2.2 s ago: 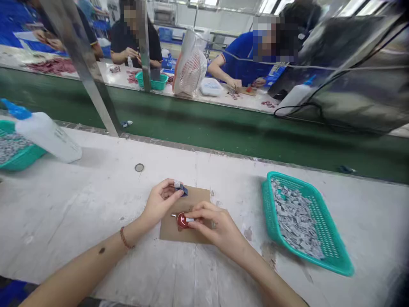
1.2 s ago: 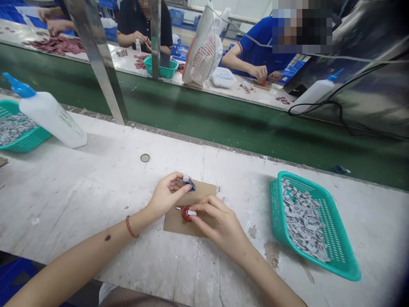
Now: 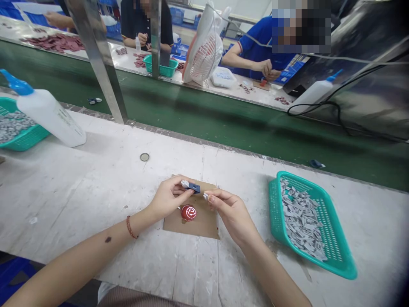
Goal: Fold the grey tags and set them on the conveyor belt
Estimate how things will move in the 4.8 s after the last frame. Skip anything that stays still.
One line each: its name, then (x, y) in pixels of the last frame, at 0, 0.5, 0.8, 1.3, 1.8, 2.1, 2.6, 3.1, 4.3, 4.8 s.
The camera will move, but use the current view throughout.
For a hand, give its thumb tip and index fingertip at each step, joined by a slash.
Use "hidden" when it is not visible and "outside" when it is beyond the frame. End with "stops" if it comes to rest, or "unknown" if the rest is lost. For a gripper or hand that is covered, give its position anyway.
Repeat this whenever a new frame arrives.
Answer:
blue and grey plastic piece: (191, 186) (194, 192) (193, 192) (193, 193) (192, 193) (197, 198) (193, 196) (190, 195) (148, 121) (137, 116)
blue and grey plastic piece: (318, 164) (318, 164) (318, 164) (318, 164) (318, 164) (318, 164) (318, 164) (318, 164) (318, 164) (351, 138)
left hand: (193, 190)/(195, 185) (197, 197)/(200, 193) (197, 198)/(200, 194) (196, 198)/(200, 194) (197, 197)/(199, 195) (200, 201)/(204, 195) (199, 200)/(204, 195) (201, 201)/(204, 196) (189, 117)/(188, 115) (242, 142)/(241, 142)
right hand: (207, 196)/(204, 194) (204, 195)/(200, 193) (202, 194)/(199, 193) (200, 197)/(199, 196) (202, 198)/(199, 196) (210, 191)/(203, 183) (202, 193)/(197, 186) (206, 193)/(197, 185) (304, 203)/(296, 202) (307, 203)/(297, 202)

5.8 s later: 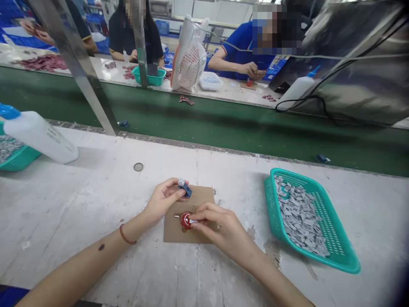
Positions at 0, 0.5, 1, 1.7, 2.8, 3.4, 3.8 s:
blue and grey plastic piece: (185, 188) (178, 186) (180, 189) (188, 195) (190, 199) (217, 198) (207, 140)
small grey tag: (193, 222) (188, 219) (189, 217) (202, 197) (198, 202) hidden hidden
left hand: (187, 189)/(187, 183) (185, 189)/(185, 185) (187, 193)/(188, 188) (192, 201)/(194, 197) (193, 204)/(195, 197) (216, 204)/(222, 199) (198, 138)/(200, 142)
right hand: (192, 222)/(186, 223) (191, 219)/(183, 220) (193, 218)/(184, 221) (203, 197)/(200, 194) (199, 196)/(196, 192) (222, 194)/(212, 190) (256, 177)/(246, 173)

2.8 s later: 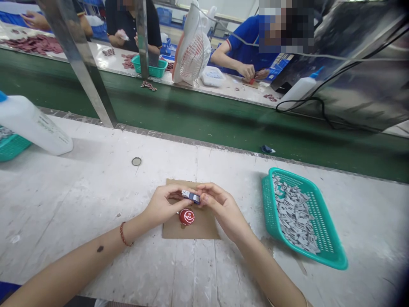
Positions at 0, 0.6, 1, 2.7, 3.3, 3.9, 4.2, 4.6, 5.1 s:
blue and grey plastic piece: (191, 196) (213, 196) (206, 137) (179, 113) stops
white glue bottle with blue nozzle: (33, 125) (33, 125) (33, 125) (22, 117) (130, 294) (157, 292) (156, 288) (141, 260) (88, 187)
left hand: (193, 201)/(195, 194) (217, 202)/(224, 197) (201, 133)/(202, 138) (71, 127)/outside (138, 276)/(156, 231) (164, 272)/(172, 248) (164, 269)/(172, 245) (138, 255)/(154, 211) unknown
right hand: (200, 194)/(196, 189) (225, 192)/(214, 187) (257, 176)/(247, 172) (249, 176)/(245, 171) (251, 179)/(246, 173) (250, 179)/(245, 174) (250, 178)/(245, 173) (263, 180)/(254, 176) (280, 192)/(279, 195)

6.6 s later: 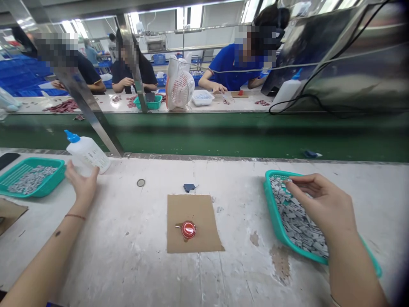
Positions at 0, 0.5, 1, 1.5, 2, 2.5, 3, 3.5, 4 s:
blue and grey plastic piece: (189, 187) (189, 187) (172, 193) (172, 202) (177, 208) (174, 209) (173, 211) (171, 210) (177, 209)
small grey tag: (288, 182) (230, 193) (191, 226) (188, 225) (189, 208) (183, 210) (183, 212) (186, 210) (192, 210)
left hand: (99, 168)/(80, 159) (189, 190)/(191, 184) (172, 193)/(175, 189) (175, 204)/(177, 200) (181, 211)/(181, 209) (182, 213)/(182, 211) (181, 214)/(183, 211) (180, 213)/(184, 207) (188, 212)/(191, 206)
right hand: (285, 184)/(289, 182) (232, 197)/(228, 192) (193, 226)/(185, 227) (189, 226)/(181, 228) (190, 210)/(189, 207) (183, 212)/(182, 209) (183, 214)/(181, 212) (184, 209)/(188, 204) (191, 205)/(196, 205)

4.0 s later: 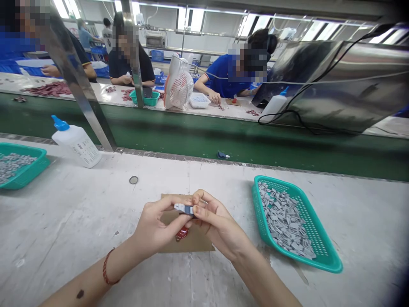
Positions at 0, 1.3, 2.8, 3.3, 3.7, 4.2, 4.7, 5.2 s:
blue and grey plastic piece: (185, 209) (156, 139) (121, 140) (121, 140) (121, 140) hidden hidden hidden
blue and grey plastic piece: (223, 155) (223, 155) (166, 195) (162, 198) (161, 197) (164, 202) (167, 208) (165, 208)
small grey tag: hidden hidden (187, 221) (183, 228) (181, 227) (189, 211) (181, 207) (180, 211)
left hand: (187, 212)/(191, 206) (157, 144)/(155, 141) (168, 195)/(166, 194) (169, 199)/(167, 196) (169, 201)/(168, 197) (172, 204)/(170, 202) (176, 211)/(175, 208) (176, 212)/(175, 209)
right hand: (192, 205)/(196, 205) (265, 194)/(263, 197) (189, 222)/(180, 222) (184, 227)/(176, 232) (183, 227)/(175, 234) (189, 211)/(186, 208) (182, 208)/(179, 205) (179, 212)/(176, 209)

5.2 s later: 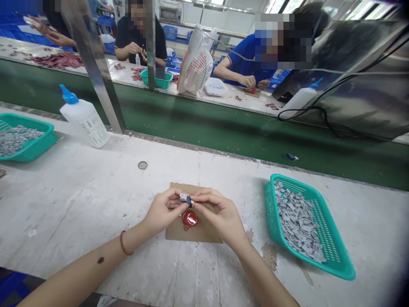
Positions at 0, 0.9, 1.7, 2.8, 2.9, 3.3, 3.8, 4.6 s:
blue and grey plastic piece: (187, 200) (202, 209) (252, 208) (180, 128) (180, 127) (183, 124) stops
blue and grey plastic piece: (291, 157) (291, 157) (291, 157) (291, 157) (291, 157) (291, 157) (289, 144) (218, 184)
small grey tag: (193, 202) (204, 209) (228, 204) hidden hidden hidden hidden hidden
small grey tag: hidden hidden hidden hidden hidden hidden (313, 191) (209, 202)
left hand: (189, 203)/(187, 200) (197, 209)/(200, 206) (222, 202)/(219, 201) (165, 129)/(165, 128) (164, 128)/(164, 128) (212, 140)/(214, 137) (237, 146)/(238, 145) (192, 183)/(191, 179)
right hand: (193, 203)/(189, 200) (205, 204)/(198, 195) (230, 191)/(211, 192) (301, 210)/(293, 205) (300, 209)/(293, 205) (298, 208)/(295, 211) (317, 193)/(306, 187) (212, 204)/(206, 202)

